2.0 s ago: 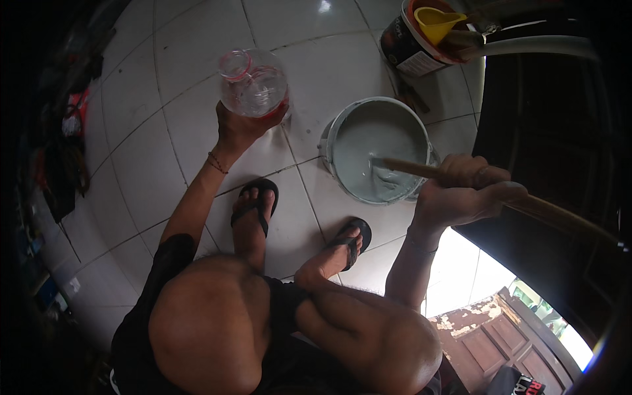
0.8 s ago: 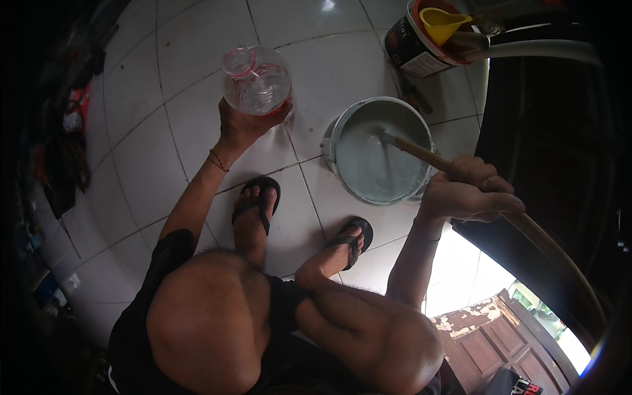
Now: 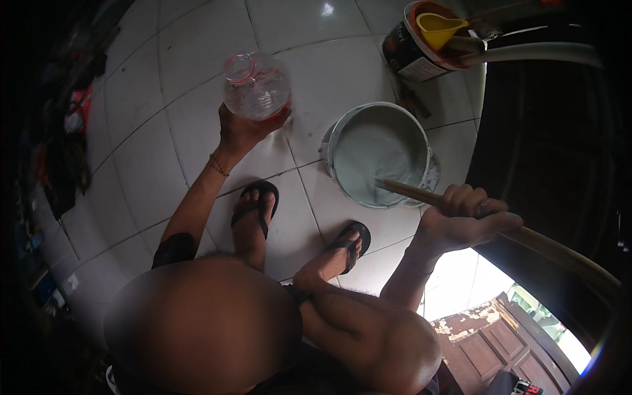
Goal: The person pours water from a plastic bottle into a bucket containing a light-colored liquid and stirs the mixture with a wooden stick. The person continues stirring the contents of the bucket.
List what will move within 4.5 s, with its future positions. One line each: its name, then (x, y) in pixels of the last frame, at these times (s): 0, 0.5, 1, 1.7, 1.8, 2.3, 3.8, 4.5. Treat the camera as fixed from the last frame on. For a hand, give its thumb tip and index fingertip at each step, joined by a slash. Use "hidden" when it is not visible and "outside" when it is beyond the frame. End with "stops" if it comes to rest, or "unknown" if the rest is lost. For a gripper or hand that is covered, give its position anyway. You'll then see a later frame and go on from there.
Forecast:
long wooden stick: (499, 226) (505, 233) (502, 245) (488, 258) (497, 261) (496, 259) (507, 224) (492, 224)
clear plastic bottle with red label: (257, 87) (254, 90) (251, 93) (239, 97) (243, 98) (240, 94) (238, 94) (252, 91)
left hand: (288, 111)/(267, 76) (285, 111)/(262, 78) (282, 113)/(260, 77) (213, 89)/(272, 92) (213, 92)/(268, 88) (270, 114)/(246, 78) (273, 113)/(250, 78) (285, 113)/(265, 79)
right hand: (512, 221)/(474, 208) (501, 244)/(471, 222) (498, 241)/(467, 218) (490, 237)/(457, 220) (484, 229)/(455, 220) (496, 217)/(459, 211) (496, 180)/(464, 187) (527, 220)/(495, 227)

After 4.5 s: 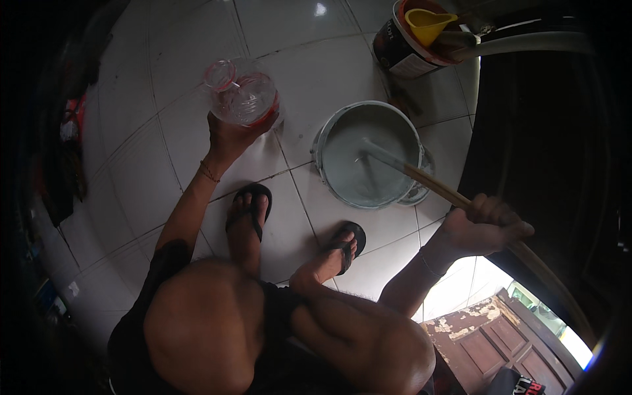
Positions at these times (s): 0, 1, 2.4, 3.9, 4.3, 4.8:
long wooden stick: (489, 223) (505, 226) (496, 215) (506, 188) (483, 196) (500, 218)
right hand: (526, 218)/(492, 226) (520, 205)/(482, 212) (501, 188)/(461, 196) (499, 142)/(455, 151) (470, 162)/(429, 171) (489, 183)/(456, 195)

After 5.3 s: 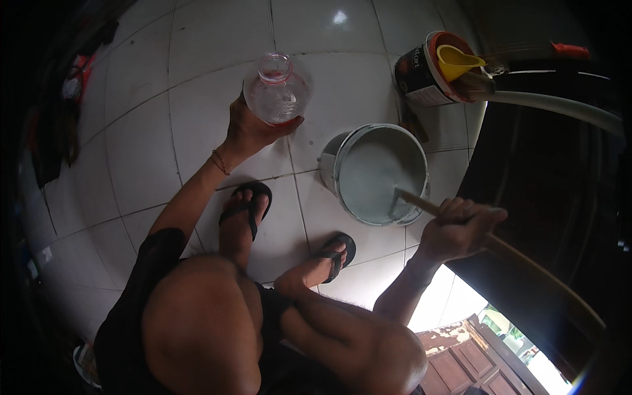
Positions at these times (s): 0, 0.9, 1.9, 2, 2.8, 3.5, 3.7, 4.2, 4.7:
long wooden stick: (502, 247) (470, 280) (494, 247) (497, 240) (479, 242) (481, 255) (491, 233) (479, 238) (479, 246)
right hand: (493, 219)/(459, 217) (479, 267)/(431, 269) (500, 242)/(456, 229) (502, 237)/(458, 225) (539, 265)/(501, 271) (494, 239)/(452, 244) (499, 225)/(457, 214) (489, 231)/(440, 225) (494, 234)/(452, 227)

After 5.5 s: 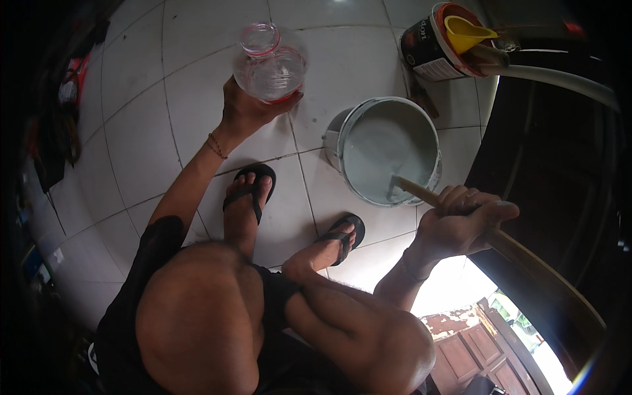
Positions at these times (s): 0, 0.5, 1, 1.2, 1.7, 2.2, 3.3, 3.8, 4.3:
long wooden stick: (502, 243) (509, 240) (513, 236) (497, 252) (512, 239) (516, 219) (502, 238) (532, 250) (539, 256)
right hand: (503, 224)/(458, 220) (515, 220)/(469, 217) (526, 216)/(478, 203) (511, 228)/(461, 223) (525, 211)/(482, 208) (530, 195)/(487, 184) (579, 256)/(548, 257) unknown

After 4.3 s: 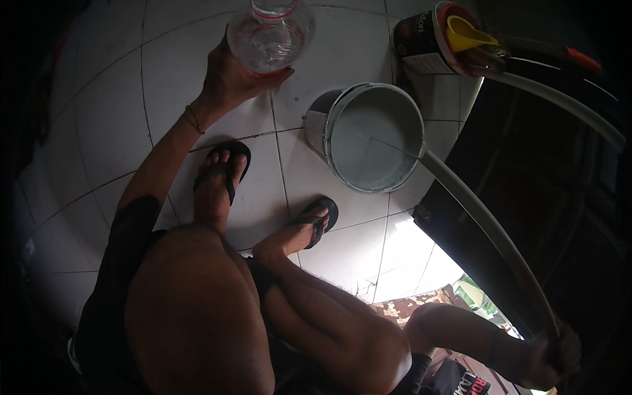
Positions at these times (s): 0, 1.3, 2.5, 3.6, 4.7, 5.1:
long wooden stick: (509, 249) (491, 223) (479, 231) (474, 248) (473, 230) (474, 239)
left hand: (286, 73)/(266, 24) (286, 71)/(266, 25) (286, 72)/(270, 28) (290, 76)/(268, 25) (275, 150)/(289, 129) (282, 142)/(300, 121)
right hand: (568, 346)/(554, 343) (493, 244)/(457, 195) (466, 262)/(441, 205) (473, 260)/(446, 212) (485, 260)/(454, 206) (484, 266)/(452, 219)

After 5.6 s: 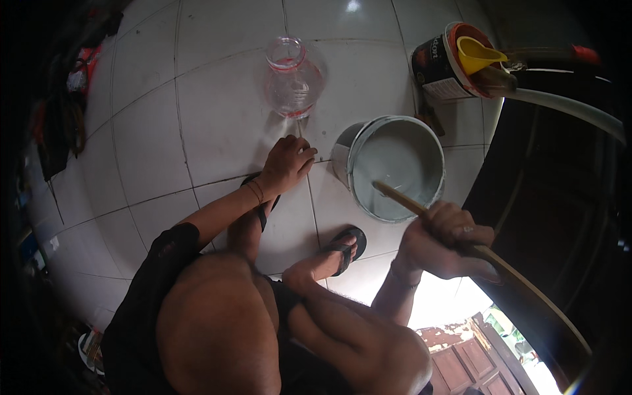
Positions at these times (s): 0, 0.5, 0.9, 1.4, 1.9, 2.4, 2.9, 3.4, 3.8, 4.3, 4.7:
long wooden stick: (489, 256) (489, 266) (497, 273) (514, 253) (520, 228) (516, 234) (512, 237) (509, 245) (469, 301) (510, 242) (474, 299)
left hand: (310, 162)/(314, 154) (318, 158)/(326, 146) (331, 182)/(344, 140) (343, 203)/(344, 136) stops
right hand: (497, 280)/(464, 232) (488, 291)/(459, 239) (481, 283)/(458, 236) (499, 273)/(476, 212) (512, 244)/(480, 186) (505, 255)/(479, 196) (500, 258)/(477, 196) (500, 270)/(479, 212) (467, 320)/(442, 266) (504, 265)/(482, 212) (476, 315)/(442, 270)

